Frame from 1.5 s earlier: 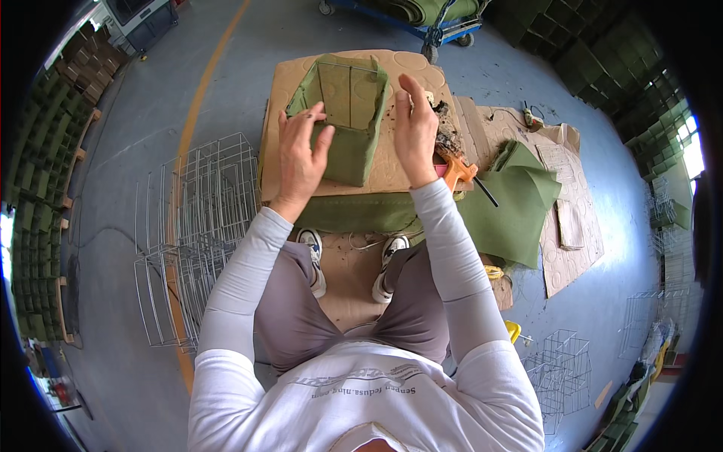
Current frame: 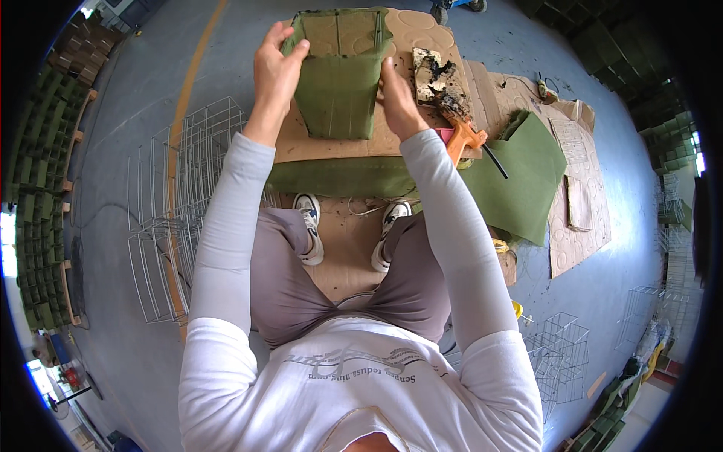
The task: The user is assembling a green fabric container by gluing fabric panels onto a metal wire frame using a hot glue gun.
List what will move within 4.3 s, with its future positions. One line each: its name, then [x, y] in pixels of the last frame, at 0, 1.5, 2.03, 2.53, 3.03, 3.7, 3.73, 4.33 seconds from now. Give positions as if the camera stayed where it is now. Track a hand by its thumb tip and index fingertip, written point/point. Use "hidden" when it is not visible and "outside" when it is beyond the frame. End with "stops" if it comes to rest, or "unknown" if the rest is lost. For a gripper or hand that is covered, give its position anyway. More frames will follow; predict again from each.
green fabric-covered wire frame container: [338, 75] [352, 99] [339, 88] [341, 120] [341, 132] stops
orange hot glue gun: [462, 129] [461, 128] [471, 114] [479, 191] [392, 245] [390, 247] [389, 249] [362, 272]
left hand: [305, 39]/[281, 25] [308, 67]/[307, 53] [287, 65]/[288, 52] [304, 105]/[309, 84] [299, 128]/[305, 106] [304, 137]/[309, 112] [303, 137]/[309, 112] [283, 133]/[281, 110]
right hand: [390, 58]/[372, 60] [455, 137]/[456, 139] [458, 131]/[457, 117] [479, 245]/[454, 195] [379, 285]/[376, 264] [374, 287]/[375, 267] [373, 289]/[374, 268] [362, 301]/[371, 277]

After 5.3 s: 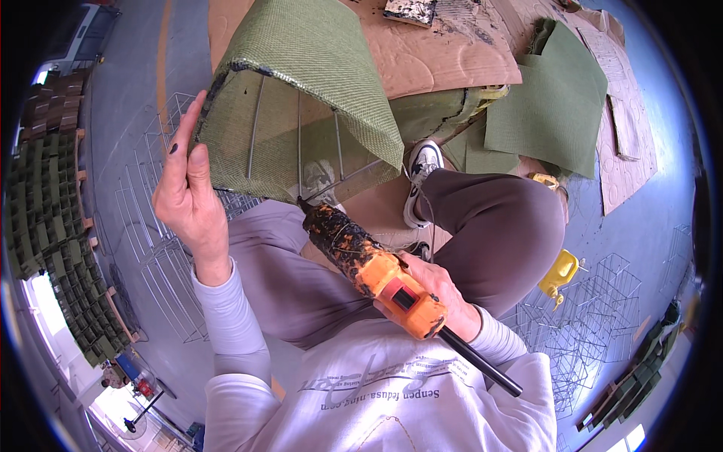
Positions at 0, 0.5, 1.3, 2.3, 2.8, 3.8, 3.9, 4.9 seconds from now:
green fabric-covered wire frame container: [298, 102] [293, 101] [290, 99] [293, 92] [295, 87] [330, 68] [337, 66] [352, 72]
orange hot glue gun: [377, 272] [376, 268] [372, 264] [416, 252] [449, 239] [476, 218] [481, 217] [494, 216]
left hand: [196, 142]/[193, 109] [189, 142]/[188, 116] [194, 139]/[181, 113] [232, 106]/[224, 76] [243, 85]/[240, 52] [284, 36]/[279, 9] [287, 29]/outside [339, 50]/[340, 13]
right hand: [383, 307]/[390, 280] [374, 302]/[385, 279] [376, 304]/[369, 266] [401, 298]/[402, 269] [423, 282]/[425, 268] [442, 260]/[444, 250] [444, 256]/[447, 246] [467, 269]/[471, 251]

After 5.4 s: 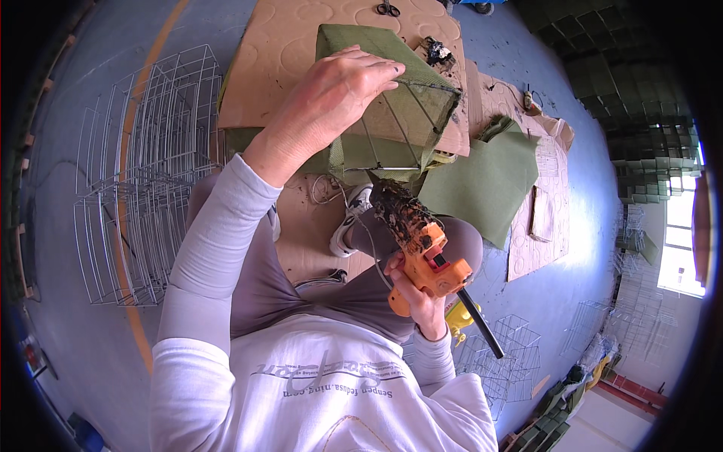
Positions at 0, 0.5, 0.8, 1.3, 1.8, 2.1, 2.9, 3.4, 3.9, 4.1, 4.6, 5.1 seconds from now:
green fabric-covered wire frame container: [388, 105] [387, 104] [389, 104] [391, 103] [397, 96] [397, 95] [402, 98] [402, 97] [414, 111] [421, 119] [421, 120] [395, 80]
orange hot glue gun: [423, 237] [435, 238] [429, 238] [445, 235] [461, 230] [465, 229] [474, 226] [477, 227] [482, 221] [483, 224] [486, 222] [496, 216]
right hand: [392, 273]/[396, 261] [403, 268]/[409, 258] [398, 271]/[403, 259] [411, 265]/[420, 252] [428, 257]/[437, 244] [429, 258]/[439, 245] [439, 258]/[447, 245] [441, 257]/[452, 242] [449, 250]/[458, 240] [451, 252]/[459, 242] [451, 253]/[460, 242] [456, 246]/[467, 233]

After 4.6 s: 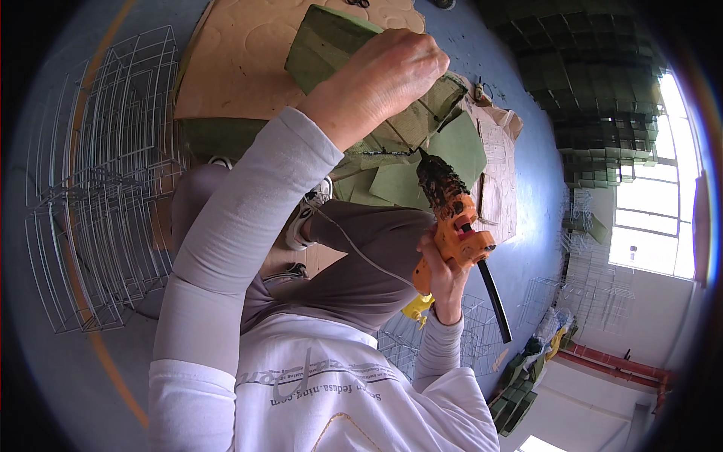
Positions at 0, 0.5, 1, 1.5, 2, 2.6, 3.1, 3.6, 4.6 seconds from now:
green fabric-covered wire frame container: [400, 116] [376, 74] [371, 70] [370, 71] [369, 72] [369, 72] [369, 72] [371, 75] [375, 79]
orange hot glue gun: [454, 212] [462, 206] [462, 203] [447, 195] [451, 200] [449, 209] [442, 215] stops
left hand: [421, 71]/[437, 65] [436, 68]/[438, 63] [438, 62]/[440, 58] [437, 63]/[442, 60] [437, 65]/[443, 62] [437, 64]/[444, 60] [439, 63]/[439, 59] [442, 71]/[444, 66] [442, 82]/[451, 76]
right hand: [421, 242]/[429, 231] [425, 236]/[435, 223] [427, 233]/[436, 219] [421, 219]/[438, 210] [420, 225]/[437, 219] [416, 232]/[433, 234] [410, 239]/[427, 235] [410, 252]/[417, 234] [410, 250]/[419, 241]

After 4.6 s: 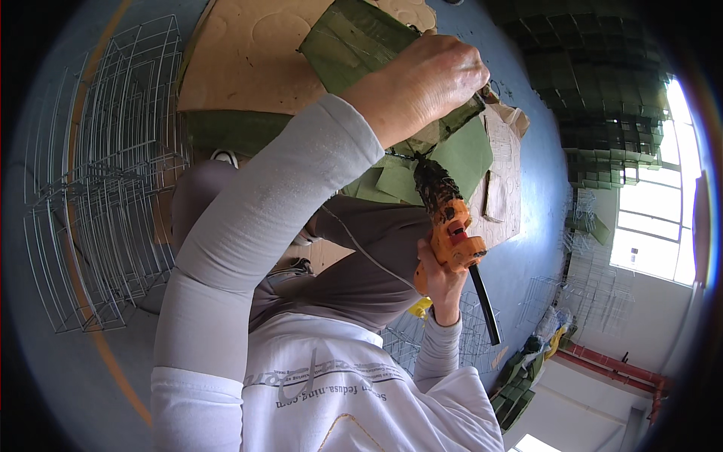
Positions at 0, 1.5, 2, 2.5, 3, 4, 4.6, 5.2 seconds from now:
green fabric-covered wire frame container: [390, 73] [387, 71] [390, 69] [389, 68] [388, 67] [394, 91] [391, 86] [355, 48]
orange hot glue gun: [448, 217] [462, 211] [462, 209] [438, 198] [452, 215] [446, 216] [446, 216] [472, 133]
left hand: [459, 80]/[468, 74] [458, 71]/[464, 69] [461, 72]/[467, 69] [458, 65]/[464, 62] [457, 61]/[457, 58] [439, 50]/[439, 47] [444, 41]/[451, 43] outside
right hand: [419, 249]/[428, 240] [430, 237]/[435, 230] [427, 233]/[440, 227] [418, 225]/[441, 207] [420, 235]/[434, 229] [411, 241]/[430, 231] [413, 240]/[431, 227] [465, 139]/[457, 129]

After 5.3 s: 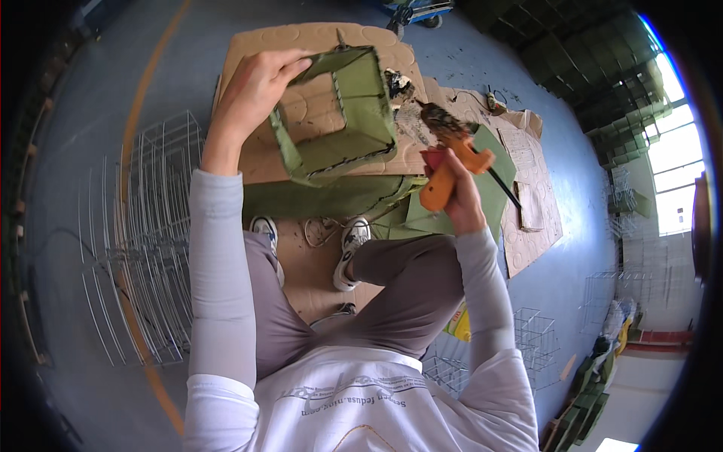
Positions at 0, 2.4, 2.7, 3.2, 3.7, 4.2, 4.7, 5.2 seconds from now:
green fabric-covered wire frame container: [333, 114] [314, 89] stops
orange hot glue gun: [456, 148] [408, 134] stops
left hand: [308, 60]/[309, 48] [193, 10]/[207, 4] [415, 69]/[417, 61] [535, 292]/[559, 260] [501, 274]/[515, 252] [421, 180]/[410, 165] [387, 191]/[386, 143] [295, 107]/[300, 91]
right hand: [448, 152]/[441, 148] [461, 336]/[452, 343] [464, 340]/[464, 354] [584, 274]/[576, 279] [505, 318]/[502, 318] [512, 214]/[502, 216] [383, 167]/[363, 147] [343, 123]/[330, 92]

